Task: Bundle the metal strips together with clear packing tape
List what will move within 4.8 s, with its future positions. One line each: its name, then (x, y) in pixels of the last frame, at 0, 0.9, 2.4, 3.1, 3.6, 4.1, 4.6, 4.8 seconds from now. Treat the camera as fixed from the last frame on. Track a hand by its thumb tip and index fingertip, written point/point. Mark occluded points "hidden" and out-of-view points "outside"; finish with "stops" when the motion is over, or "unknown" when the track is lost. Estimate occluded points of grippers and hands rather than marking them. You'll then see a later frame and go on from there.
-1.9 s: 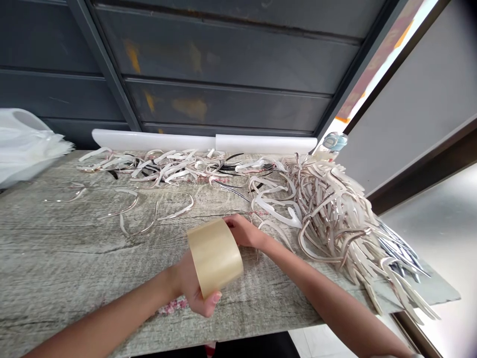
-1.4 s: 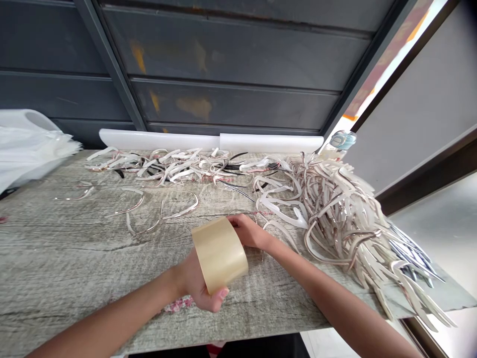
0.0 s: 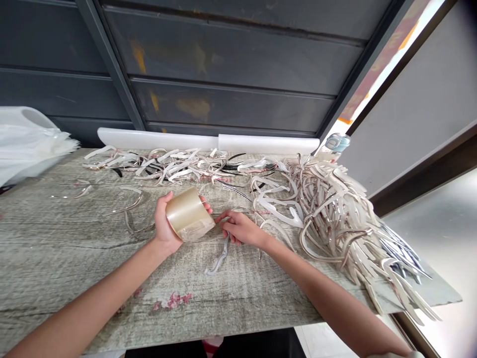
short wavy silver strip: (222, 257) (218, 255) (216, 236) (219, 232) (216, 236) (221, 244) (223, 228) (223, 227)
right hand: (223, 226)/(215, 224) (222, 254)/(220, 249) (226, 235)/(216, 249) (225, 227)/(213, 242) (220, 233)/(214, 247) (226, 249)/(216, 243) (224, 227)/(214, 221) (225, 225)/(215, 220)

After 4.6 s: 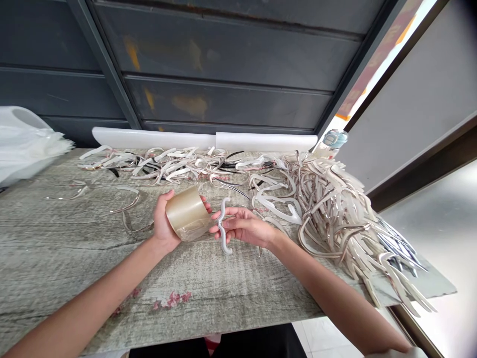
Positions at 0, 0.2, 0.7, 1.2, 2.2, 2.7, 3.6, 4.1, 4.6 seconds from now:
roll of clear packing tape: (189, 214) (189, 214) (190, 215) (190, 215) (188, 214) (190, 212) (193, 220) stops
short wavy silver strip: (222, 226) (222, 225) (231, 201) (243, 189) (341, 185) (386, 196) hidden hidden hidden
wide white bent strip: (277, 211) (277, 211) (277, 211) (277, 211) (277, 211) (277, 211) (277, 211) (248, 209) (254, 195)
left hand: (177, 191)/(202, 197) (175, 190)/(201, 197) (177, 191)/(201, 195) (178, 190)/(201, 194) (180, 193)/(199, 188) (184, 195)/(200, 186) (189, 196)/(205, 201) stops
right hand: (222, 226)/(212, 219) (223, 223)/(214, 218) (233, 201)/(231, 194) (241, 193)/(242, 185) (339, 189)/(328, 171) (380, 200)/(378, 205) (279, 178)/(277, 172) (247, 206)/(247, 199) (266, 188)/(265, 181)

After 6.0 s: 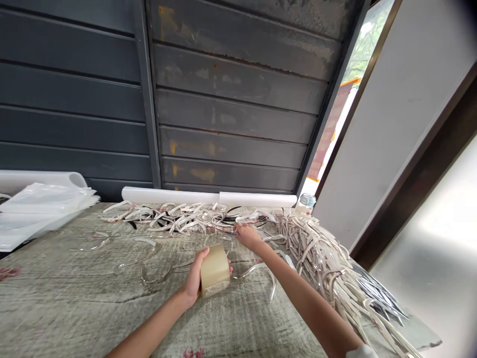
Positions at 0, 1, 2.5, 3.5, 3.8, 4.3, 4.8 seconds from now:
roll of clear packing tape: (215, 271) (206, 263) (211, 263) (214, 263) stops
curved chrome strip: hidden (247, 292) (252, 321) stops
curved chrome strip: hidden (235, 274) (265, 309) (257, 285) (262, 305) (257, 322) (262, 327)
left hand: (211, 248)/(226, 258) (201, 241)/(216, 244) (204, 242)/(219, 244) (208, 240)/(222, 244) stops
right hand: (231, 234)/(233, 229) (240, 289)/(241, 286) (273, 327)/(261, 324) (245, 277)/(245, 289) (251, 297)/(241, 287) (255, 314)/(238, 291) (262, 325)/(246, 301)

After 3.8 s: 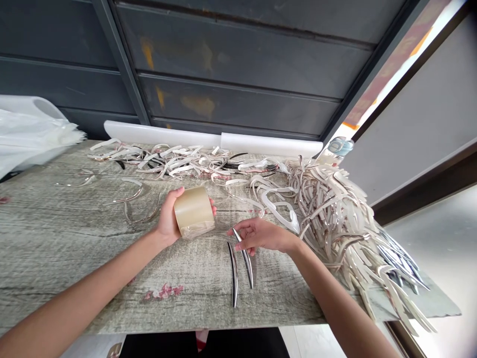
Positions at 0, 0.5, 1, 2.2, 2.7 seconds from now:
curved chrome strip: (246, 258) (239, 271) (243, 277) (241, 269) (237, 269)
right hand: (234, 250)/(227, 237) (236, 266)/(224, 239) (241, 279)/(231, 250) (231, 261)/(251, 264) (231, 275)/(254, 282)

